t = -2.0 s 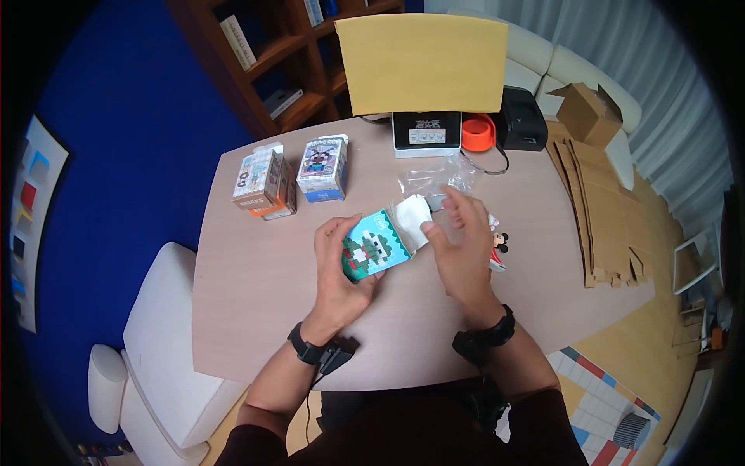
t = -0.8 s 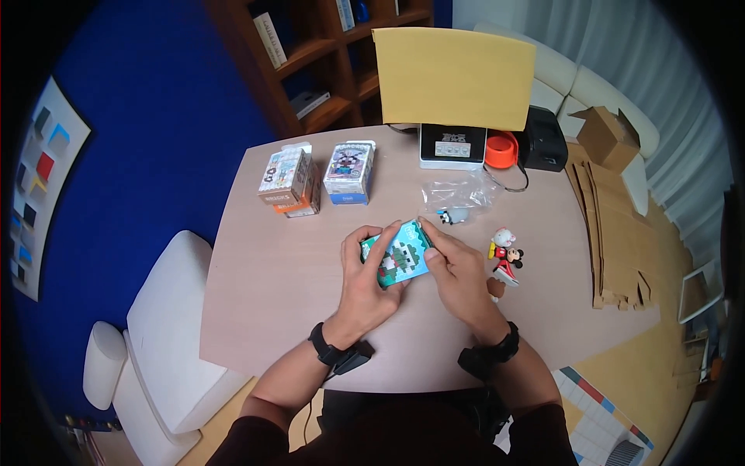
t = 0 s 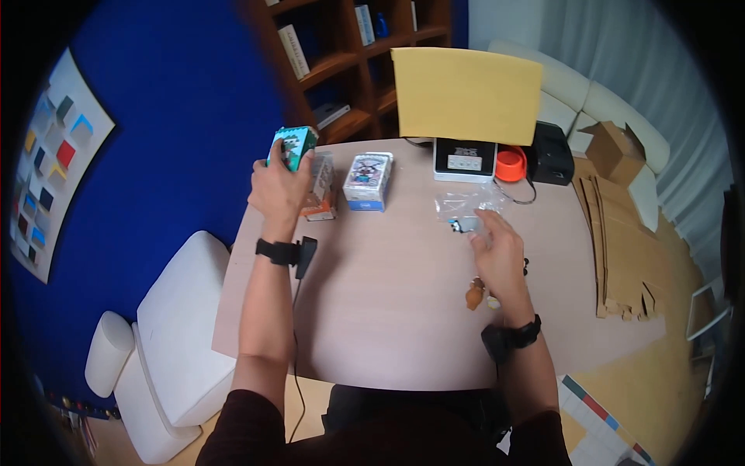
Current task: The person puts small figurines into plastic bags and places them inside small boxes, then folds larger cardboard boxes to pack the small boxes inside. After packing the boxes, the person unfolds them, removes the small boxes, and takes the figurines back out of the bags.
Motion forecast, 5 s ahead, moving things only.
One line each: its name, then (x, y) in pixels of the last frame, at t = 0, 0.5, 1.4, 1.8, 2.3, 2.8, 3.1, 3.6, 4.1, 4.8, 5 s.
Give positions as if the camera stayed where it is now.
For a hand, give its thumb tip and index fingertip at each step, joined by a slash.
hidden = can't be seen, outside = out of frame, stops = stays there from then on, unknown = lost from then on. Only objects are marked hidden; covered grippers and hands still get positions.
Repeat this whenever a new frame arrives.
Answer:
teal green toy box: (292, 149) (305, 169) stops
clear plastic bag: (462, 206) (462, 205) (405, 259) (401, 258) (399, 257) (404, 260) (411, 270) (415, 276) (413, 285) (403, 279) (406, 274)
gray and blue figurine: (463, 225) (463, 225) (463, 225) (463, 225) (463, 225) (466, 206) (442, 231) (435, 256) (428, 263) (409, 277) (412, 275)
brown animal figurine: (475, 294) (475, 294) (475, 294) (462, 262) (452, 244) stops
left hand: (310, 154)/(277, 142) (348, 181)/(332, 159) (405, 258)/(410, 245) (404, 255)/(410, 243) (405, 259)/(406, 243) (403, 252)/(411, 246) (412, 266)/(420, 254) (421, 282)/(425, 260) (418, 269)/(430, 276) (407, 253)/(428, 242) (404, 248)/(423, 235)
right hand: (474, 236)/(478, 211) (481, 237)/(479, 214) (502, 287)/(497, 241) (468, 278)/(480, 245) (489, 220)/(481, 203) (477, 215)/(464, 202) (451, 234)/(444, 223) (444, 248)/(438, 240) (436, 254)/(439, 246) (424, 277)/(418, 261) (429, 269)/(424, 256)

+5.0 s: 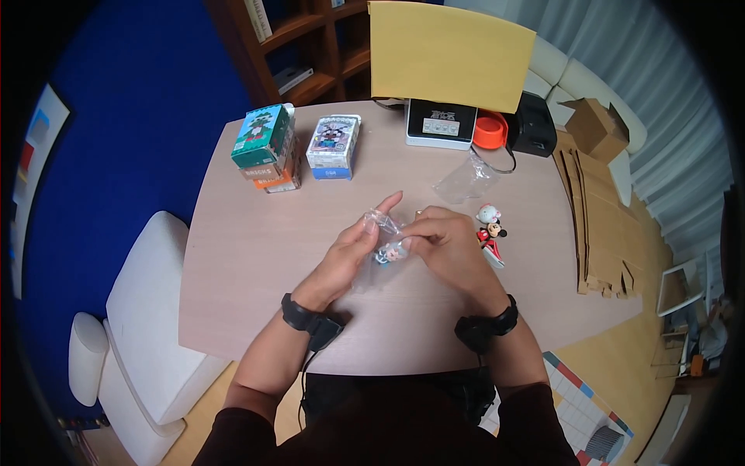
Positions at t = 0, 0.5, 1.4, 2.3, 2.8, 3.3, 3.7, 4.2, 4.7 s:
clear plastic bag: (382, 252) (392, 237) (398, 250) (397, 270) (377, 246) (395, 255) (398, 267) (397, 274) (391, 285)
gray and blue figurine: (389, 253) (389, 265) (387, 273) (397, 277) (390, 269) (389, 277) (386, 297) (384, 299) (380, 309)
brown animal figurine: (431, 216) (431, 216) (443, 215) (404, 249) (387, 254) (402, 249) (407, 267) (405, 272) (402, 281)
Mickey Mouse figurine: (490, 232) (490, 232) (490, 232) (490, 232) (490, 232) (486, 236) (471, 215) (425, 236) (399, 256)
left hand: (380, 223)/(399, 206) (388, 231)/(404, 235) (398, 254)/(399, 228) (386, 226)/(406, 213) (353, 210)/(370, 179) (371, 214)/(381, 190) (394, 236)/(408, 226) stops
right hand: (408, 245)/(401, 231) (457, 208)/(451, 191) (449, 219)/(440, 194) (403, 231)/(404, 225) (478, 237)/(466, 217) (495, 231)/(501, 206) (477, 212)/(479, 197) (428, 240)/(426, 219) (412, 251)/(402, 232)

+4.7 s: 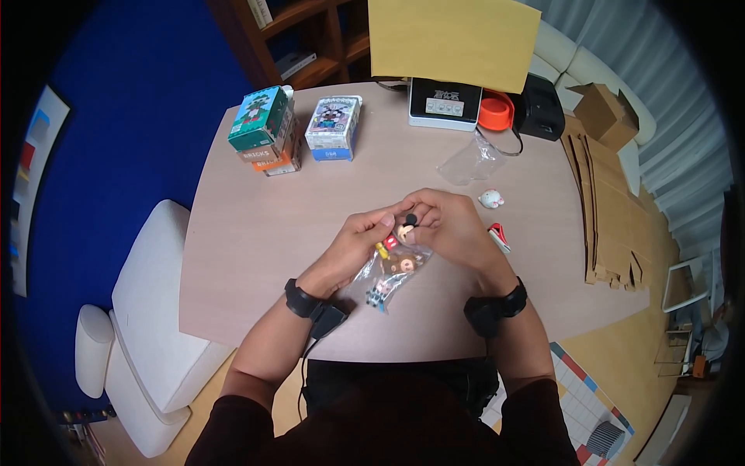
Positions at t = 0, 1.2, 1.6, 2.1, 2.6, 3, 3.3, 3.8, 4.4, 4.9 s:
white and purple toy box: (333, 122) (333, 122) (333, 122) (333, 122) (333, 122) (333, 122) (339, 110) (386, 168) (413, 205) (409, 208)
clear plastic bag: (391, 268) (386, 278) (390, 254) (396, 224) (411, 204) (423, 222) (415, 222) (463, 176) (451, 188) (444, 201)
gray and blue figurine: (380, 294) (377, 301) hidden hidden hidden (411, 238) (409, 240) (443, 184) hidden hidden
brown animal figurine: (402, 264) (402, 271) (390, 262) hidden hidden hidden hidden (487, 185) (462, 198) (447, 196)
Mickey Mouse figurine: (396, 236) (396, 255) (395, 256) (391, 252) (386, 230) (407, 224) (409, 223) (477, 168) (460, 182) hidden
left hand: (391, 216)/(409, 208) (395, 237)/(399, 213) (391, 225)/(397, 197) (385, 202)/(382, 167) (422, 233)/(401, 173) (377, 136)/(353, 93) (357, 133)/(332, 100) (367, 207)/(376, 145) (404, 237)/(419, 179) (402, 238)/(408, 179)
right hand: (412, 233)/(403, 213) (413, 232)/(407, 229) (402, 231)/(400, 232) (401, 224)/(405, 212) (422, 198)/(414, 173) (439, 193)/(434, 187) (438, 194)/(431, 190) (495, 161)/(488, 155) (464, 179)/(458, 174) (438, 206)/(429, 179)

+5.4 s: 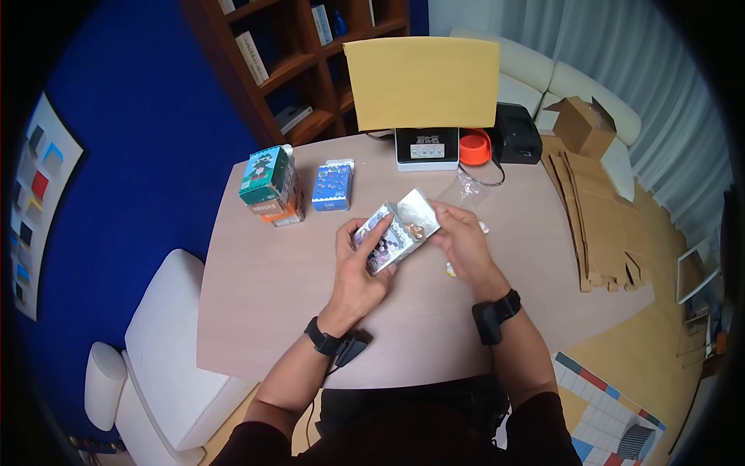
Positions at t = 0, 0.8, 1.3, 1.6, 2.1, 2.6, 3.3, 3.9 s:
white and purple toy box: (391, 238) (385, 244) (386, 243) (384, 241) (255, 136) (272, 146) (263, 156) (263, 156)
clear plastic bag: (463, 190) (463, 190) (463, 190) (463, 190) (463, 190) (455, 196) (457, 197) (450, 200)
left hand: (391, 268)/(388, 217) (396, 273)/(395, 221) (398, 269)/(387, 216) (398, 268)/(387, 218) (262, 142)/(240, 115) (282, 137)/(259, 128) (393, 226)/(389, 202) (381, 232)/(400, 226)
right hand: (434, 208)/(419, 197) (398, 241)/(396, 216) (414, 233)/(398, 218) (410, 235)/(399, 217) (457, 207)/(454, 197) (455, 222)/(447, 211) (460, 216)/(455, 199) (474, 210)/(473, 202)

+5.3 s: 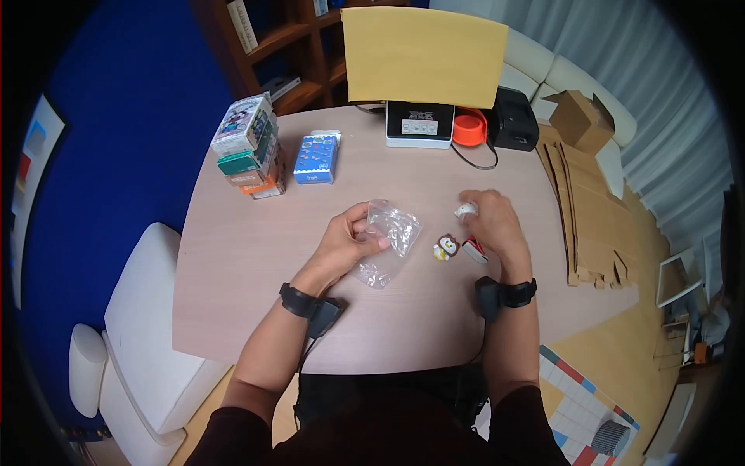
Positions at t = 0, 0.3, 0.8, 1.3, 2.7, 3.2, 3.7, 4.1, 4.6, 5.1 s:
clear plastic bag: (387, 243) (376, 246) (356, 265) (349, 259) (367, 238) (369, 252) (376, 248) (376, 247) (376, 252) (367, 251)
brown and white penguin figurine: (446, 247) (446, 247) (446, 247) (446, 247) (435, 232) (422, 213) (408, 220) (399, 225) (397, 227) (390, 237)
white Hello Kitty figurine: (466, 211) (455, 209) (394, 212) (384, 222) (372, 250) (373, 264) (376, 263) (377, 262) (377, 261) (372, 257)
left hand: (388, 245)/(389, 207) (391, 249)/(393, 216) (392, 255)/(393, 227) (386, 236)/(393, 223) (357, 203)/(379, 184) (383, 223)/(395, 203) (392, 250)/(394, 207) (397, 247)/(396, 208) (383, 221)/(401, 215) (372, 213)/(393, 195)
right hand: (474, 213)/(465, 196) (466, 214)/(457, 198) (420, 223)/(404, 196) (409, 234)/(394, 207) (439, 239)/(430, 223) (425, 225)/(417, 198) (413, 229)/(402, 203) (404, 235)/(395, 209) (401, 233)/(395, 210) (405, 240)/(379, 218)

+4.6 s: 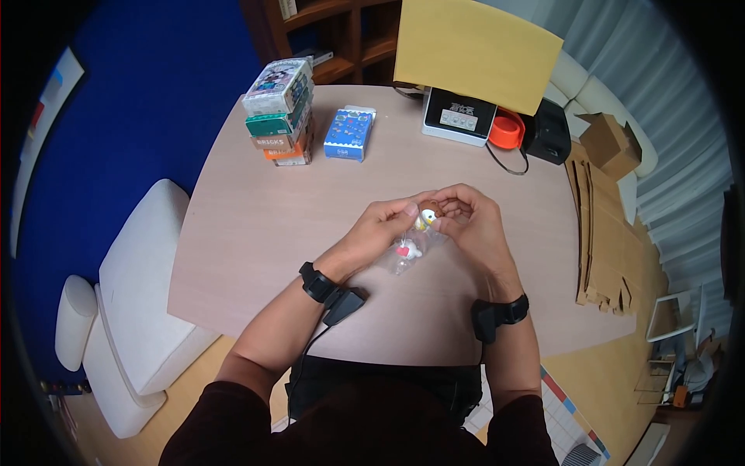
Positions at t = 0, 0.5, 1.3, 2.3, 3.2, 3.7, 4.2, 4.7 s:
clear plastic bag: (412, 240) (407, 238) (418, 234) (419, 237) (411, 244) (414, 240) (428, 228) (433, 225)
brown and white penguin figurine: (427, 217) (421, 227) (407, 242) (411, 248) (405, 249) (408, 246) (416, 242) (428, 239)
white Hello Kitty figurine: (409, 249) (407, 244) (408, 262) (409, 265) (405, 270) (410, 267) (429, 259) (432, 260)
miniature red sneaker: hidden hidden (495, 250) (448, 211) (432, 223) (429, 231) (423, 224) (423, 214)
left hand: (417, 209)/(433, 206) (410, 199)/(429, 184) (408, 205)/(414, 213) (426, 236)/(429, 200) (416, 207)/(430, 211) (410, 202)/(425, 206) (407, 196)/(422, 186) (427, 224)/(435, 212)
right hand: (432, 224)/(430, 200) (436, 232)/(415, 205) (501, 246)/(510, 228) (452, 216)/(453, 192) (431, 227)/(431, 206) (441, 222)/(437, 203) (449, 218)/(442, 198) (458, 208)/(454, 183)

